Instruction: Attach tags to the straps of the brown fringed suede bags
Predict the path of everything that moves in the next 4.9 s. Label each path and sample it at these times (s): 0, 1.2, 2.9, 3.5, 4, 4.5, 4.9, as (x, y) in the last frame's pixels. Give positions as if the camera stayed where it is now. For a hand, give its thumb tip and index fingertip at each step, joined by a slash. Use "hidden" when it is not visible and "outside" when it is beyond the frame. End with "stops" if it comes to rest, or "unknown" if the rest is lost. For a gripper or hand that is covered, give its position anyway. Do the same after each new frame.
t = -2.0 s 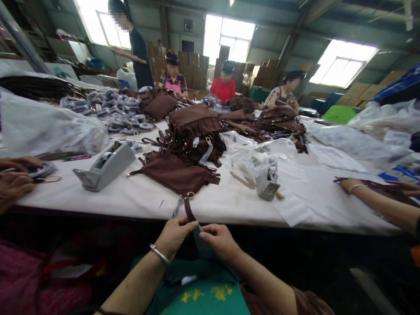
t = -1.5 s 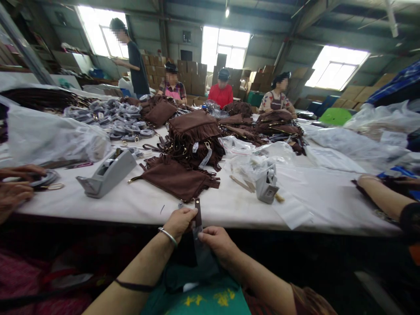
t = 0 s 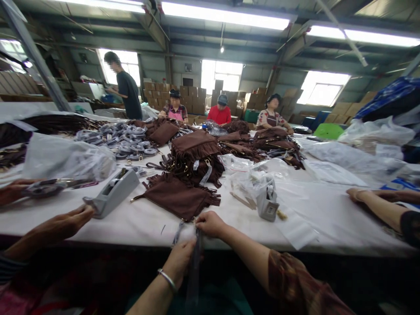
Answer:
long clear plastic sleeve: (194, 271) (194, 265) hidden hidden hidden (191, 238) (192, 246)
left hand: (198, 235)/(200, 247) (202, 246)/(199, 254) unknown
right hand: (198, 226)/(195, 227) (196, 223)/(196, 222) (189, 245)/(191, 246) (226, 218)/(223, 210) (272, 196)/(272, 197) (272, 211)/(270, 214) (224, 243)/(226, 252)

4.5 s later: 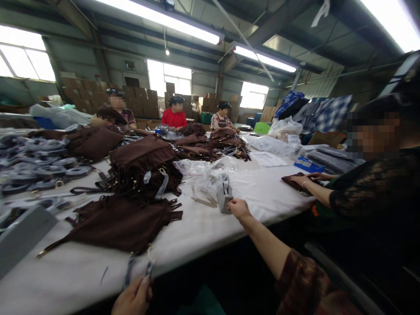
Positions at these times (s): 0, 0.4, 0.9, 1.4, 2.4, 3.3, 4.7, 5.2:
brown fringed suede bag: (118, 224) (129, 223) (131, 222) (132, 222) (129, 223) (134, 227) (97, 133) (97, 133)
brown fringed suede bag: (141, 152) (141, 152) (141, 152) (141, 152) (141, 152) (141, 152) (141, 152) (150, 150)
long clear plastic sleeve: (148, 270) (150, 278) (151, 277) (150, 281) outside (147, 289) hidden hidden
left hand: (151, 273)/(155, 284) (148, 282)/(151, 296) (141, 294)/(147, 292) (143, 287)/(148, 294) (147, 278)/(147, 291) (119, 243)/(118, 250) (121, 139)/(119, 142) (128, 142)/(129, 141)
right hand: (230, 206)/(229, 209) (187, 258)/(191, 267) (150, 277)/(158, 283) (156, 280)/(154, 288) (143, 272)/(145, 279) (164, 274)/(161, 269) unknown

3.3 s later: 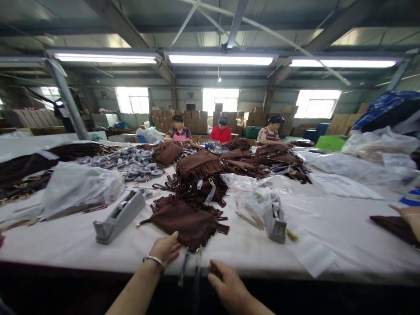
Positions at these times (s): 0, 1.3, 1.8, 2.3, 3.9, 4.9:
brown fringed suede bag: (186, 223) (169, 149) stops
brown fringed suede bag: (198, 163) (198, 163) (203, 161) (194, 151) (179, 214) (178, 215)
left hand: (180, 231)/(178, 237) (187, 152)/(185, 154) (191, 154)/(191, 154) (176, 120)/(178, 117) (214, 222)/(215, 220) (217, 250)/(216, 254)

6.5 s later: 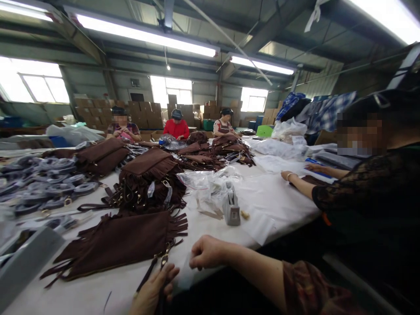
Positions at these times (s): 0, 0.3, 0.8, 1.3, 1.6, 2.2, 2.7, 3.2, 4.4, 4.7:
brown fringed suede bag: (118, 243) (117, 245) (121, 244) (125, 243) (127, 244) (120, 249) stops
small clear plastic sleeve: (187, 274) (182, 274) (190, 271) (179, 292) (170, 300) (174, 303) (170, 301) (164, 296) (155, 286) (154, 281)
right hand: (192, 265)/(194, 266) (180, 263)/(182, 264) (185, 255)/(186, 257) (175, 281)/(177, 284) (167, 291)/(169, 296) (169, 293)/(172, 296) (166, 292)/(172, 293) (157, 287)/(164, 287) (162, 271)/(159, 278) (160, 270)/(158, 275)

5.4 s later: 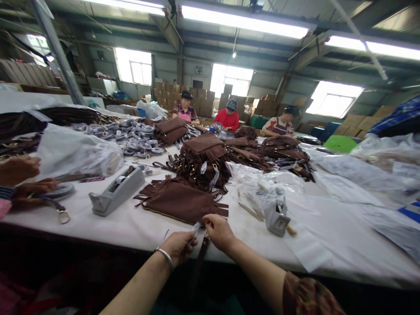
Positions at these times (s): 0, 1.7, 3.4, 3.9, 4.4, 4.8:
small clear plastic sleeve: (196, 229) (197, 233) (198, 229) (200, 241) (199, 241) (198, 238)
left hand: (198, 230)/(196, 240) (198, 234)/(197, 241) (194, 233)/(194, 242) (196, 240)/(196, 244) (197, 242)/(197, 245) (194, 236)/(196, 245)
right hand: (208, 225)/(202, 223) (201, 232)/(198, 232) (285, 229)/(282, 233) (202, 235)/(203, 241) (202, 239)/(203, 241) (201, 241)/(199, 243)

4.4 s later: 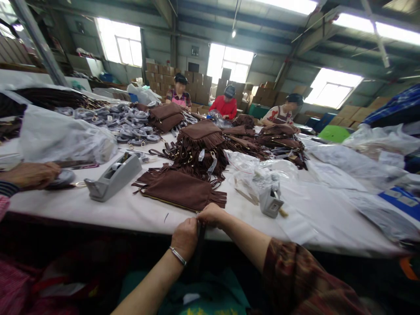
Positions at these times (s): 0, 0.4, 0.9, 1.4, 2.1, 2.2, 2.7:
right hand: (200, 221)/(202, 222) (200, 222)/(197, 224) (199, 218)/(196, 219) (199, 211)/(190, 209) (193, 218)/(194, 219) stops

